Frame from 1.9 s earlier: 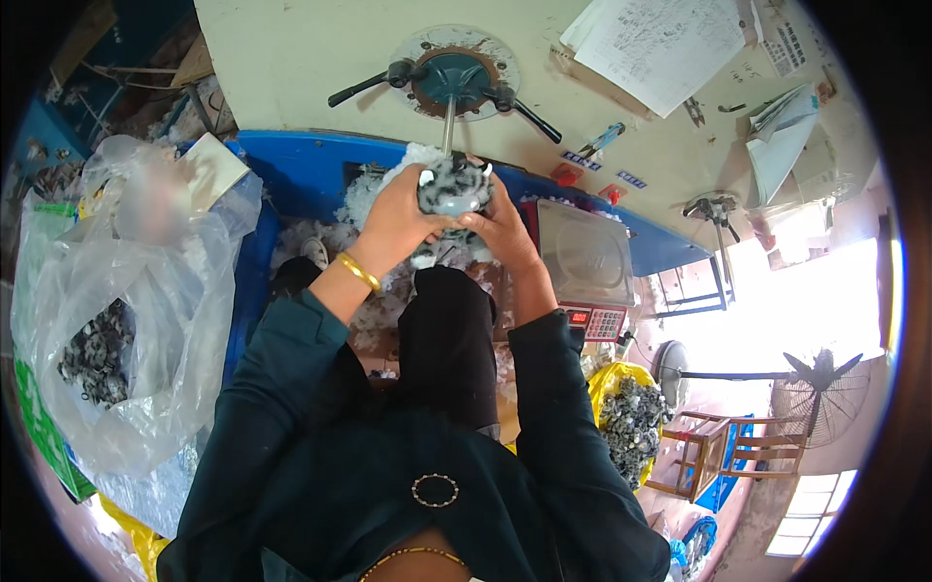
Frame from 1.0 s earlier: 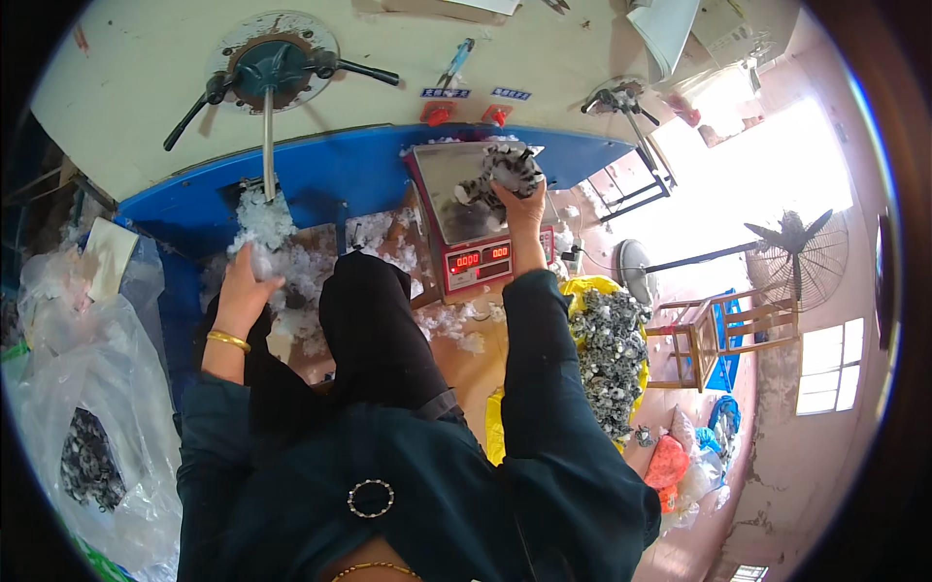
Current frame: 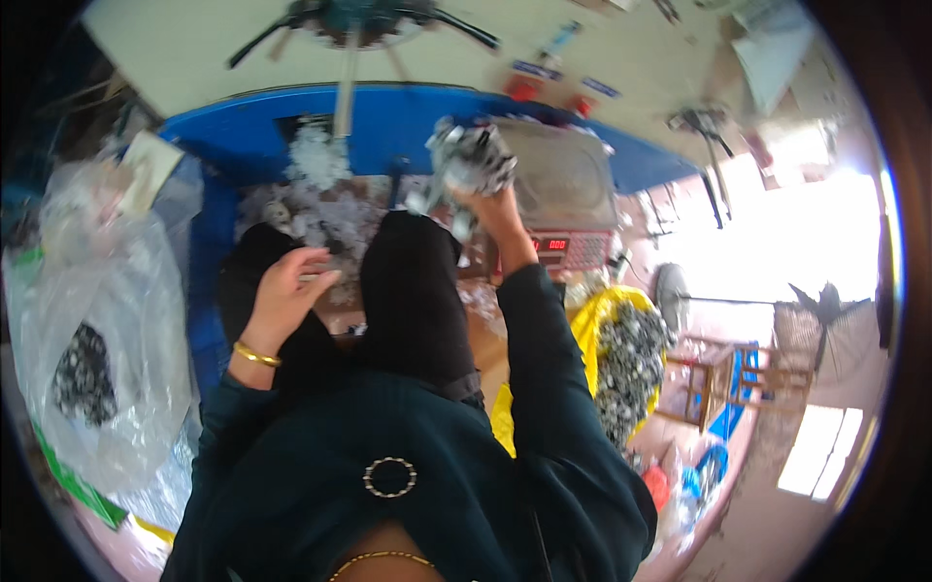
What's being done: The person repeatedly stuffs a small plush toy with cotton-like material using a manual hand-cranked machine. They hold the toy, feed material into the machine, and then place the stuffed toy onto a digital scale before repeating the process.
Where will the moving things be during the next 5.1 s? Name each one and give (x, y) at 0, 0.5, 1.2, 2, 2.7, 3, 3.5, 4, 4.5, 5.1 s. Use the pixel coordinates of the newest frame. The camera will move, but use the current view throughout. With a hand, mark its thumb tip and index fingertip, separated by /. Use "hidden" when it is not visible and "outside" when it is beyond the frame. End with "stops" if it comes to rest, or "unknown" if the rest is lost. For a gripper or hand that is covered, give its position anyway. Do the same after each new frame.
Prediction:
grey spotted plush toy: (469, 163) (418, 189) hidden hidden hidden hidden hidden hidden hidden hidden
grey spotted plush toy: hidden hidden hidden (144, 339) (290, 271) (314, 271) (337, 222) (342, 82) (341, 151) (333, 89)
left hand: (329, 278)/(324, 249) (175, 275)/(191, 268) (102, 314)/(95, 309) (63, 356)/(96, 358) (265, 222)/(294, 212) (295, 223)/(307, 185) (302, 162)/(310, 149) (354, 102)/(359, 127) (325, 160)/(334, 182) (345, 103)/(355, 108)
right hand: (453, 193)/(461, 162) (428, 213)/(429, 190) (587, 286)/(592, 269) (207, 361)/(168, 294) (306, 257)/(293, 239) (301, 247)/(310, 239) (321, 187)/(358, 181) (342, 48)/(359, 45) (337, 105)/(360, 103) (338, 41)/(358, 39)

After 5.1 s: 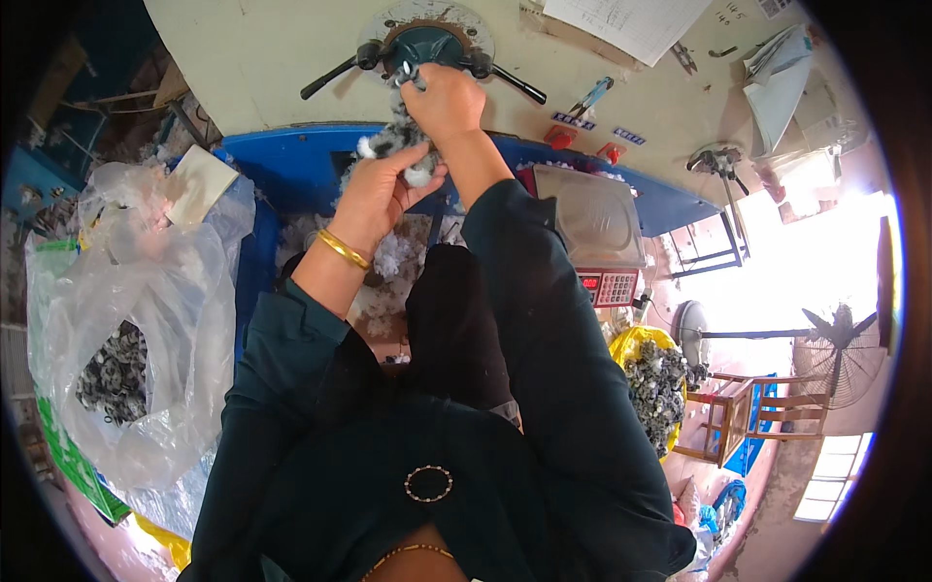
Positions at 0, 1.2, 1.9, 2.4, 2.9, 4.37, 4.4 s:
grey spotted plush toy: (406, 131) (401, 116) (394, 120) (385, 175) (396, 207) (425, 204) (421, 208)
left hand: (423, 146)/(428, 151) (432, 125)/(439, 138) (416, 138)/(414, 153) (413, 192)/(419, 194) (415, 248)/(397, 242) (420, 183)/(400, 170) (412, 188)/(396, 173)
right hand: (410, 87)/(426, 86) (405, 77)/(419, 84) (403, 87)/(418, 88) (401, 121)/(421, 129) (408, 145)/(430, 151) (433, 172)/(438, 139) (422, 185)/(434, 140)

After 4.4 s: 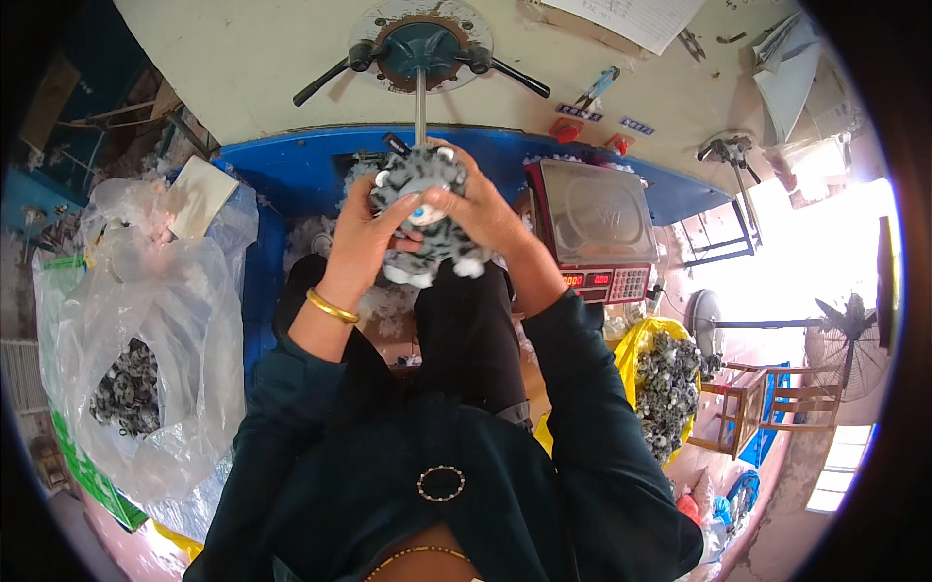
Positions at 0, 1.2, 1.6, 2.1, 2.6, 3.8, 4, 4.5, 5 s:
grey spotted plush toy: (424, 212) (411, 203) (540, 214) (612, 223) (614, 212) (452, 252) (451, 259) (436, 296) (407, 317)
left hand: (412, 195)/(396, 178) (398, 181)/(388, 180) (371, 269)/(373, 259) (371, 290)/(375, 289) (385, 310)/(387, 306) (410, 312)/(394, 287) (417, 330)/(404, 293) (419, 328)/(391, 273) (373, 331)/(370, 300)
right hand: (423, 191)/(434, 142) (412, 180)/(446, 136) (536, 233)/(582, 176) (599, 288)/(646, 279) (590, 214)/(626, 211) (431, 295)/(432, 256) (443, 289)/(431, 246) (433, 339)/(408, 250) (456, 302)/(450, 279)

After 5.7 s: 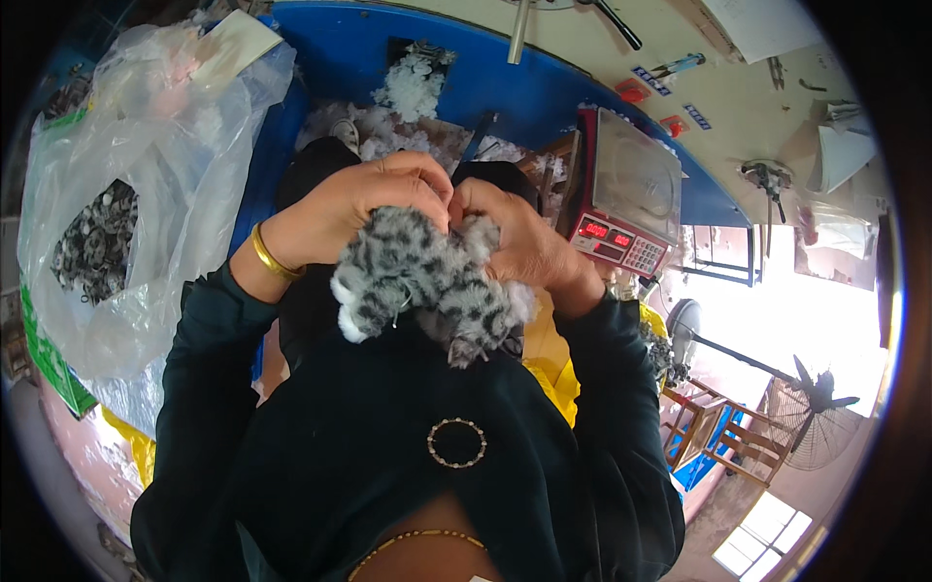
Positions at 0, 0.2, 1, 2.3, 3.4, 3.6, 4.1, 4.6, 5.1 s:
grey spotted plush toy: (430, 281) (414, 281) (411, 295) (416, 236) (426, 257) (420, 255) (409, 263) stops
left hand: (414, 255)/(435, 230) (393, 250)/(430, 225) (427, 304)/(439, 231) (407, 268)/(385, 233) (417, 274)/(379, 232) (408, 275)/(372, 232) (401, 275)/(361, 227) (393, 293)/(354, 233) (404, 295)/(373, 236)
right hand: (469, 276)/(455, 218) (461, 281)/(443, 215) (448, 298)/(416, 247) (423, 247)/(433, 183) (439, 261)/(438, 174) (437, 259)/(433, 180) (438, 266)/(423, 198) (436, 276)/(431, 218) (436, 229)/(413, 194)

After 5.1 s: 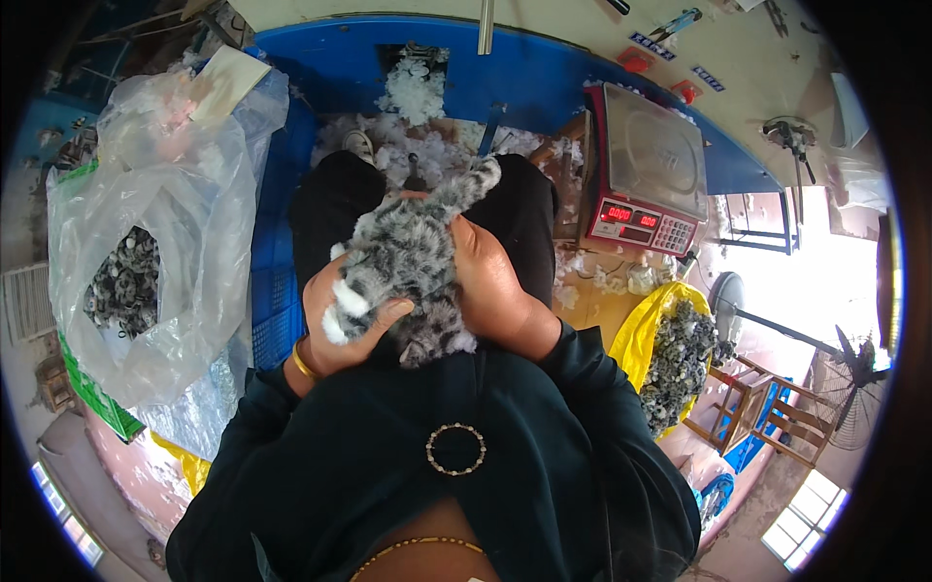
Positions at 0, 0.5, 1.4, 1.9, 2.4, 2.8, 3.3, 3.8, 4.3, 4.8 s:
grey spotted plush toy: (408, 272) (412, 266) (418, 250) (446, 231) hidden hidden hidden hidden hidden hidden
grey spotted plush toy: hidden hidden hidden hidden hidden (141, 276) (335, 231) (409, 188) (445, 189) (482, 40)
left hand: (407, 310)/(370, 255) (411, 305)/(376, 248) (377, 232)/(375, 204) (424, 250)/(414, 220) (153, 257)/(149, 252) (131, 274)/(132, 274) (292, 164)/(348, 179) (428, 188)/(410, 124) (424, 127)/(425, 122) (482, 53)/(487, 88)
right hand: (433, 238)/(407, 205) (447, 257)/(435, 216) (509, 254)/(450, 198) (481, 260)/(489, 216) (701, 319)/(712, 310) (611, 205)/(610, 183) (377, 235)/(327, 213) (418, 226)/(421, 183) (458, 182)/(466, 155) (469, 2)/(482, 1)

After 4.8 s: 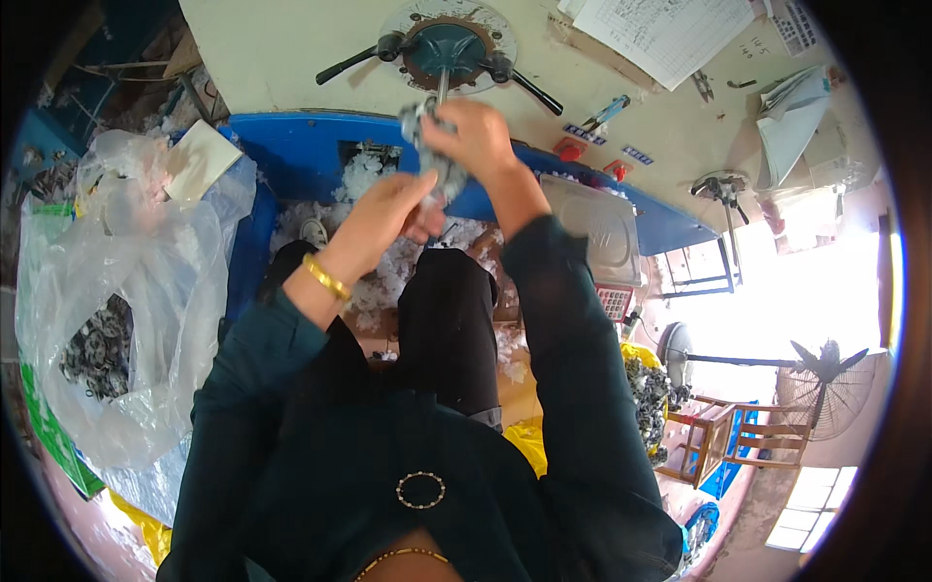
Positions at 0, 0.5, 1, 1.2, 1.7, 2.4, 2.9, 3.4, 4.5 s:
grey spotted plush toy: (434, 153) (420, 183) (425, 166) (428, 153) (408, 175) (417, 196) (425, 124) (407, 166) (411, 158)
left hand: (433, 169)/(436, 199) (425, 192)/(417, 220) (435, 168)/(437, 167) (429, 145)/(443, 153) (432, 177)/(438, 172) (402, 187)/(396, 198) (437, 131)/(440, 144) (428, 184)/(406, 198) (426, 157)/(432, 163)
right hand: (424, 114)/(436, 111) (417, 145)/(429, 148) (415, 116)/(429, 115) (413, 107)/(425, 105) (406, 122)/(417, 122) (417, 140)/(431, 152) (429, 78)/(446, 82) (419, 115)/(437, 116) (425, 116)/(433, 111)

